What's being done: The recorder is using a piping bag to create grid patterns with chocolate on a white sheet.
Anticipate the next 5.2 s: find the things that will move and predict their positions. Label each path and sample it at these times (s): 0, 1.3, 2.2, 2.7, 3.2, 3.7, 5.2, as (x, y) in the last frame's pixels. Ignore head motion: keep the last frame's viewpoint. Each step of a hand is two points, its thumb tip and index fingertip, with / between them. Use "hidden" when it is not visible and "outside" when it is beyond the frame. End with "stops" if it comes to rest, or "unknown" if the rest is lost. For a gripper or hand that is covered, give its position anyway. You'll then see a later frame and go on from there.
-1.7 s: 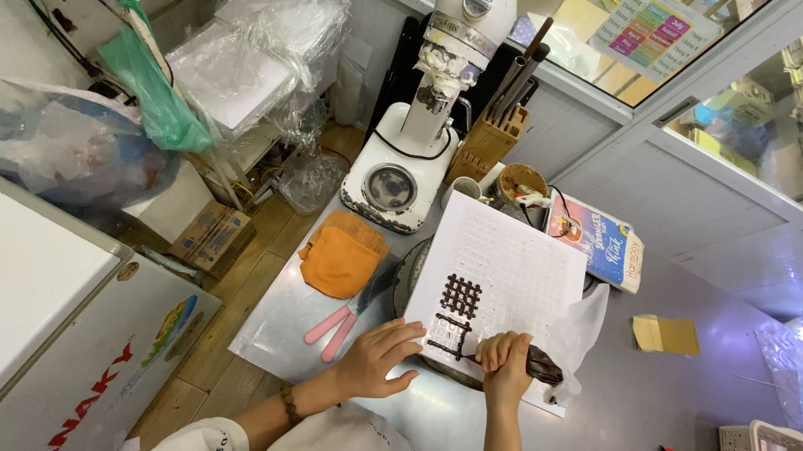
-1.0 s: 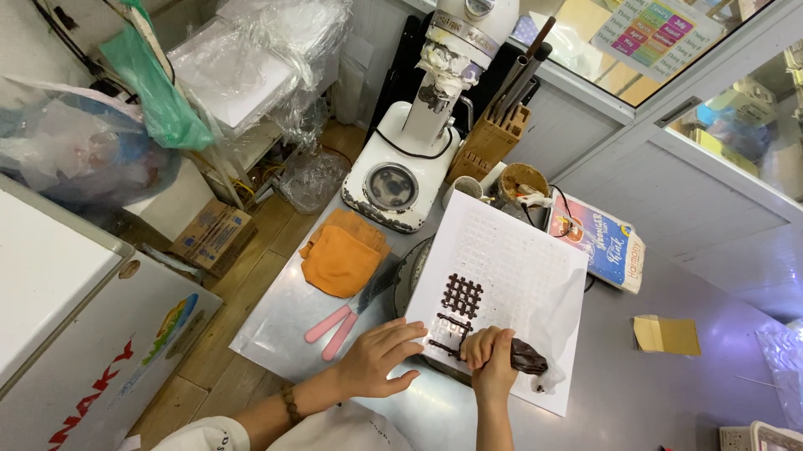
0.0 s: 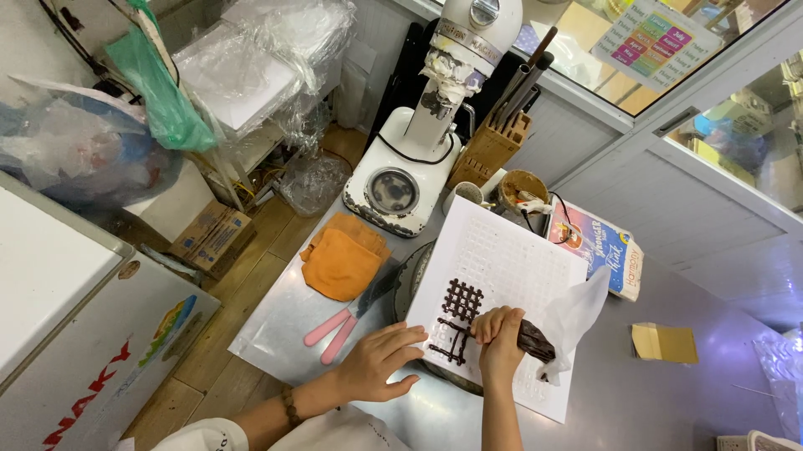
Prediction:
chocolate piping bag: (534, 341) (524, 336) (523, 329) (524, 335) (522, 353) (522, 348) (512, 332)
right hand: (523, 309)/(497, 334) (509, 306)/(485, 332) (508, 298)/(485, 325) (508, 303)/(485, 330) (504, 322)/(482, 350) (504, 318)/(482, 346) (494, 301)/(473, 328)

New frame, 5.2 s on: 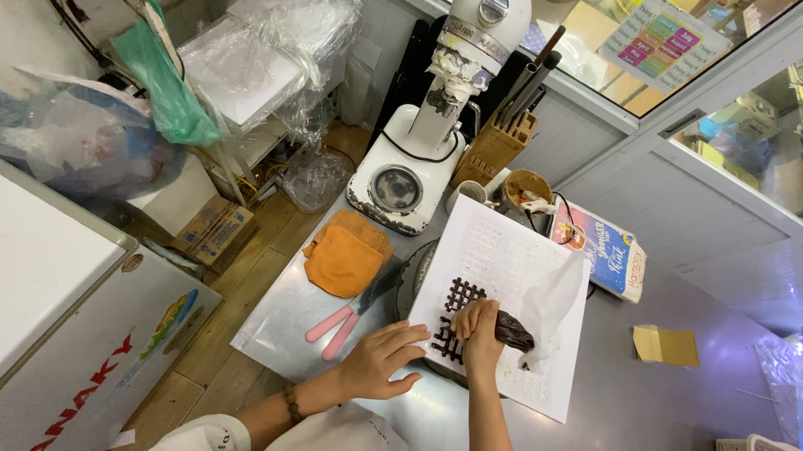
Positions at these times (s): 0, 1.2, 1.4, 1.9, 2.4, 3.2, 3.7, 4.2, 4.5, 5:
chocolate piping bag: (514, 332) (518, 337) (516, 346) (524, 351) (522, 337) (542, 349) (550, 353) stops
right hand: (497, 301)/(475, 327) (500, 306)/(478, 333) (497, 314)/(476, 342) (511, 319)/(484, 347) (515, 305)/(487, 331) (534, 315)/(506, 339) (541, 320)/(513, 344) (543, 321)/(514, 344) (539, 324)/(509, 347) (534, 327)/(507, 352)

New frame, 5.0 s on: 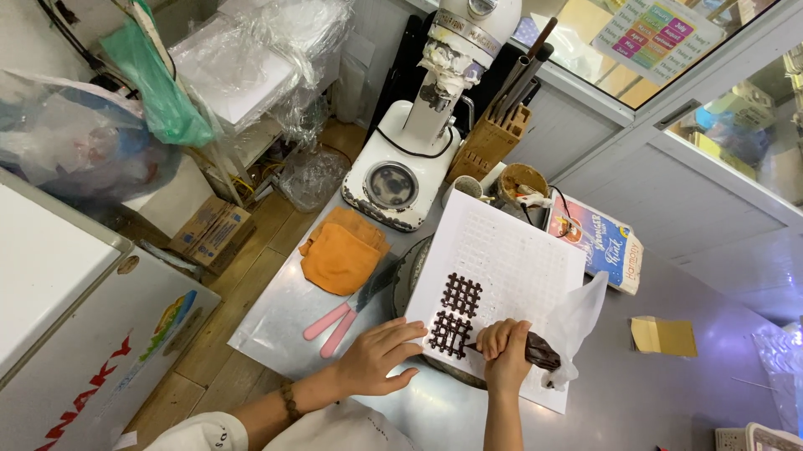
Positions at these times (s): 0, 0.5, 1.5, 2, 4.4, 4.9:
chocolate piping bag: (542, 352) (542, 351) (514, 334) (612, 385) (608, 316) (531, 251)
white square sheet: (497, 297) (497, 297) (497, 297) (500, 292) (517, 309) (517, 296)
round metal turntable: (405, 277) (405, 277) (405, 277) (410, 276) (437, 343) (439, 332)
left hand: (415, 372)/(418, 350) (415, 371)/(418, 351) (414, 371)/(416, 352) (404, 347)/(403, 322) (419, 302)/(413, 308) (413, 302)/(414, 281)
right hand: (530, 322)/(504, 348) (528, 321)/(502, 348) (502, 305)/(478, 335) (673, 409)/(620, 428) (630, 307)/(609, 336) (509, 228)/(496, 261)

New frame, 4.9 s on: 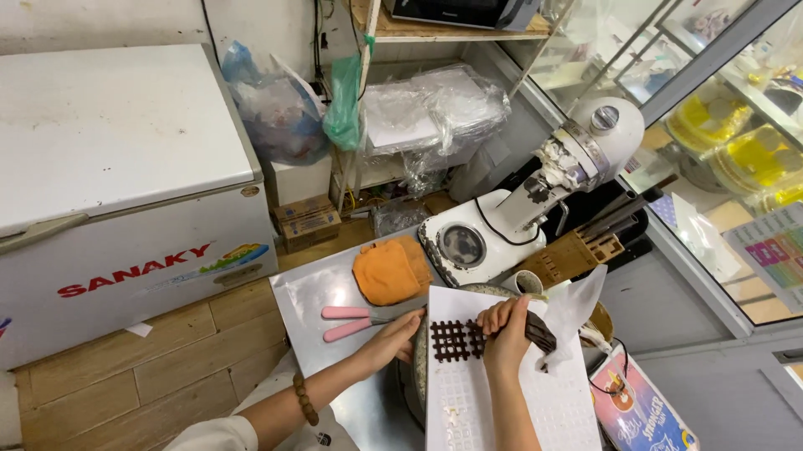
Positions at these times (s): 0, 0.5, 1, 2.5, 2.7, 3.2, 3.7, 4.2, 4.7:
chocolate piping bag: (541, 331) (530, 325) (533, 328) outside outside outside outside (558, 437) (541, 409)
white square sheet: (509, 378) (509, 376) (509, 377) (505, 381) (506, 379) (500, 386) (501, 383) (504, 355) (491, 355)
round metal turntable: (420, 357) (419, 357) (419, 359) (422, 377) (422, 377) (422, 377) (411, 359) (421, 312) (422, 301)
left hand: (415, 316)/(425, 310) (409, 317)/(424, 313) (406, 324)/(415, 319) (417, 339)/(409, 338) (422, 340)/(415, 338) (422, 354)/(416, 336) outside/(431, 450) (419, 405)/(433, 356) (420, 404)/(425, 374)
right hand: (530, 298)/(505, 323) (516, 292)/(495, 318) (522, 293)/(500, 321) outside outside outside outside (578, 412)/(533, 420) (546, 377)/(508, 388)

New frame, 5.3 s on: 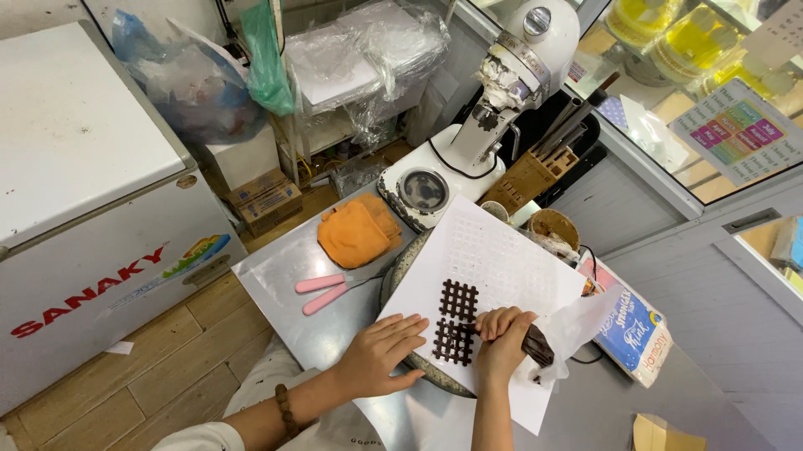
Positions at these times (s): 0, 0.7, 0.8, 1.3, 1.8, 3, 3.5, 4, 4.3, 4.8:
chocolate piping bag: (538, 346) (537, 363) (535, 363) (542, 368) (539, 370) (611, 437) (590, 427) (573, 418) (571, 422) (576, 404)
white square sheet: (483, 304) (483, 304) (483, 304) (483, 304) (483, 304) (489, 302) (486, 319) stops
left hand: (420, 372)/(420, 341) (419, 369)/(420, 340) (419, 369)/(420, 340) (419, 369)/(420, 340) (420, 368)/(421, 339) (393, 294)/(383, 302) (387, 293)/(362, 307) (398, 346)/(398, 343) (397, 336)/(399, 336) (420, 389)/(427, 378)
right hand: (537, 314)/(503, 333) (539, 336)/(503, 354) (537, 335)/(501, 352) (543, 341)/(506, 358) (539, 342)/(503, 362) (614, 449)/outside unknown

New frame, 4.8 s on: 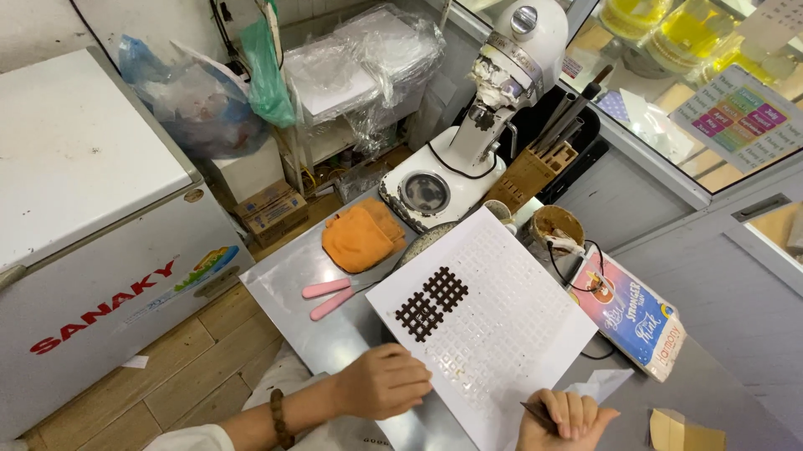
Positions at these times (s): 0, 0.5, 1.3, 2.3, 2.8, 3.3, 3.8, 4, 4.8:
chocolate piping bag: (580, 402) (546, 370) (536, 363) (545, 369) (559, 378) (567, 384) (562, 378) (562, 378) (554, 371)
left hand: (418, 391)/(424, 378) (440, 436)/(439, 420) (444, 442)/(441, 420) (444, 442)/(438, 422) stops
right hand: (623, 412)/(582, 435) (555, 341)/(516, 356) (535, 332)/(502, 347) (544, 337)/(511, 354) (560, 345)/(524, 361) (569, 351)/(534, 366) (563, 345)/(528, 360) (562, 345)/(528, 360) (552, 341)/(519, 358)

